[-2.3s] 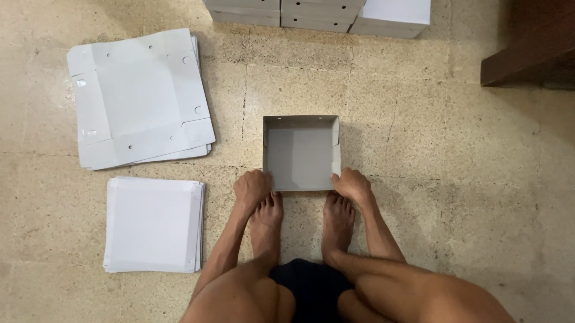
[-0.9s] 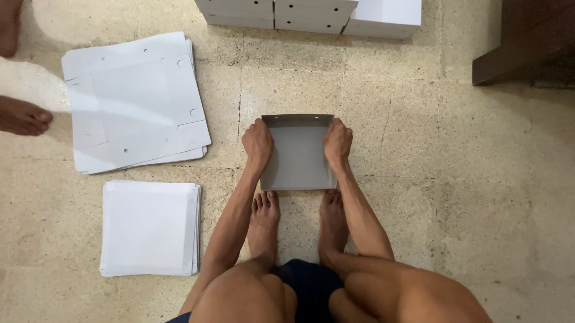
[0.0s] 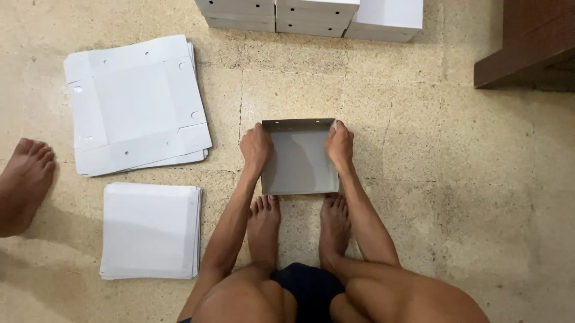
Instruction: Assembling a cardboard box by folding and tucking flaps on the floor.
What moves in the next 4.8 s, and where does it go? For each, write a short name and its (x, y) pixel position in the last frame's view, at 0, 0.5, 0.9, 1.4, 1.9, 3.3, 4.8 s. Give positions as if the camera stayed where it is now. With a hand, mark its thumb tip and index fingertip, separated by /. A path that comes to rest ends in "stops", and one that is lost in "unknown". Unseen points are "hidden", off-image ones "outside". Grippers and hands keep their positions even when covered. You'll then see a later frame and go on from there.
open cardboard box with grey interior: (300, 157) (301, 155) (300, 155) (306, 123) (310, 134) (307, 139) (302, 147)
left hand: (261, 132)/(263, 133) (267, 124)/(273, 120) (268, 122)/(271, 117) (276, 146)/(263, 130) (283, 176)/(273, 150) (275, 167)/(268, 144) (270, 170)/(264, 148)
right hand: (333, 129)/(334, 124) (330, 125)/(322, 121) (330, 126)/(321, 118) (347, 137)/(348, 134) (330, 171)/(341, 150) (323, 180)/(339, 157) (326, 185)/(345, 160)

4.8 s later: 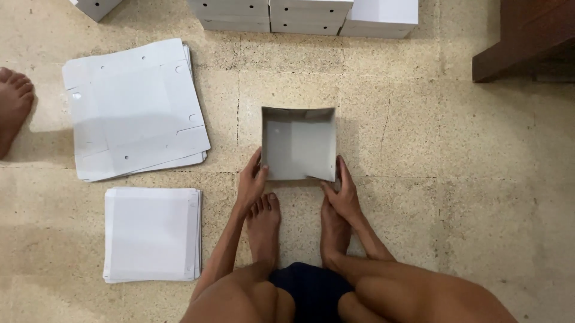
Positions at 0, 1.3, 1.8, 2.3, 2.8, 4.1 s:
open cardboard box with grey interior: (298, 144) (280, 140) (306, 139) (308, 136) (305, 151) (303, 154)
left hand: (267, 168)/(259, 146) (271, 163)/(245, 152) (283, 177)/(270, 151) (275, 166)/(270, 161) (268, 181)/(262, 182) (278, 173)/(262, 181)
right hand: (322, 182)/(341, 157) (313, 195)/(311, 189) (328, 175)/(340, 155) (340, 165)/(343, 167) (339, 180)/(346, 190) (333, 172)/(348, 174)

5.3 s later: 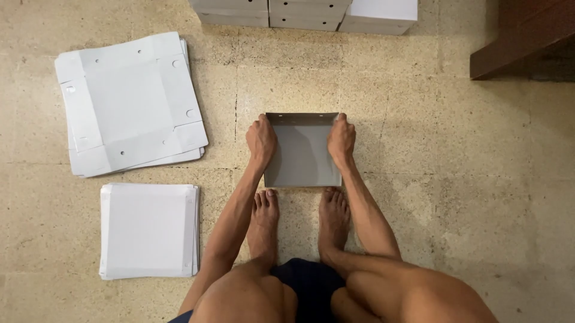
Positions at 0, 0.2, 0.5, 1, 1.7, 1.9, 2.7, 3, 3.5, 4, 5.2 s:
left hand: (265, 128)/(266, 126) (265, 128)/(266, 126) (265, 129)/(265, 127) (265, 127)/(266, 127) (265, 129)/(265, 128) (265, 128)/(265, 129) (271, 117)/(274, 113) (274, 123)/(261, 108) (270, 183)/(264, 184) (269, 186)/(264, 189) (268, 186)/(262, 189)
right hand: (334, 127)/(337, 121) (335, 121)/(336, 120) (335, 122)/(336, 121) (335, 122)/(335, 123) (336, 125)/(336, 122) (335, 122)/(336, 121) (332, 119)/(326, 116) (332, 124)/(338, 107) (340, 181)/(348, 188) stops

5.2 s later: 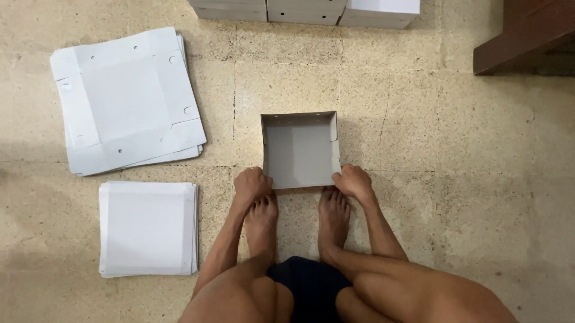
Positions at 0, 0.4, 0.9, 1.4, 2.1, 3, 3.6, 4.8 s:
open cardboard box with grey interior: (301, 150) (300, 150) (300, 145) (303, 135) (328, 113) (338, 66) stops
left hand: (265, 180)/(259, 183) (265, 178)/(260, 183) (274, 189)/(261, 160) (273, 180)/(258, 157) (292, 151)/(290, 133) (300, 121)/(292, 98) (255, 181)/(250, 166) (206, 233)/(178, 245)
right hand: (338, 174)/(345, 180) (336, 172)/(346, 177) (326, 187)/(337, 167) (325, 183)/(342, 161) (348, 158)/(352, 141) (374, 116)/(394, 99) (337, 132)/(352, 114) (217, 184)/(215, 162)

